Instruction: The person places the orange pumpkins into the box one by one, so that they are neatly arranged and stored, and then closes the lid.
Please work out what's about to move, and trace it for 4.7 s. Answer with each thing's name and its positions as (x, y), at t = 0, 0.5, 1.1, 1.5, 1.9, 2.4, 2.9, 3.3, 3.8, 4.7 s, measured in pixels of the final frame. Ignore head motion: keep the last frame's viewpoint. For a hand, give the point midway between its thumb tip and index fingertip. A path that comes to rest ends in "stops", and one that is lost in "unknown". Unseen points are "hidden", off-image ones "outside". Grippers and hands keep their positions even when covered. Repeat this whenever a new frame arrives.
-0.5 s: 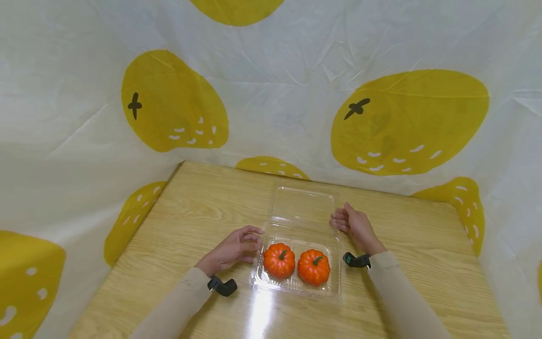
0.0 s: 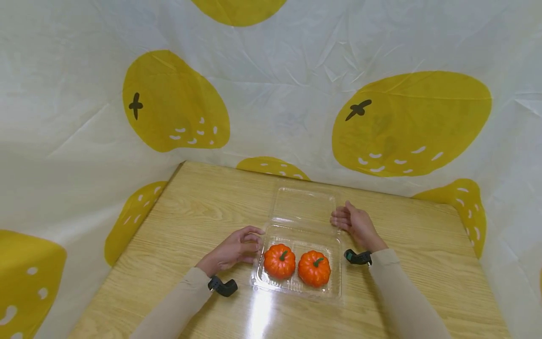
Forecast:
clear plastic clamshell box: (301, 241) (301, 240) (304, 236) (304, 236) (305, 237) (306, 241) (306, 246) (305, 249) (305, 253) (304, 257)
right hand: (347, 206) (347, 204) (353, 198) (357, 194) (360, 192) (360, 195) (360, 202) (357, 209) (352, 220) (346, 239)

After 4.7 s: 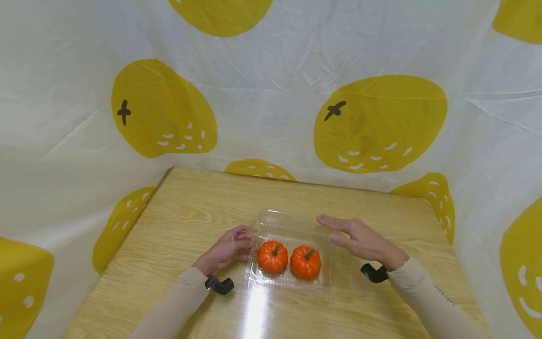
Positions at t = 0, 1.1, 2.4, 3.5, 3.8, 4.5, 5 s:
left hand: (258, 238) (260, 237) (255, 244) (253, 269) stops
right hand: (329, 230) (325, 249) (322, 263) (321, 261) (326, 257) (343, 261) (336, 277)

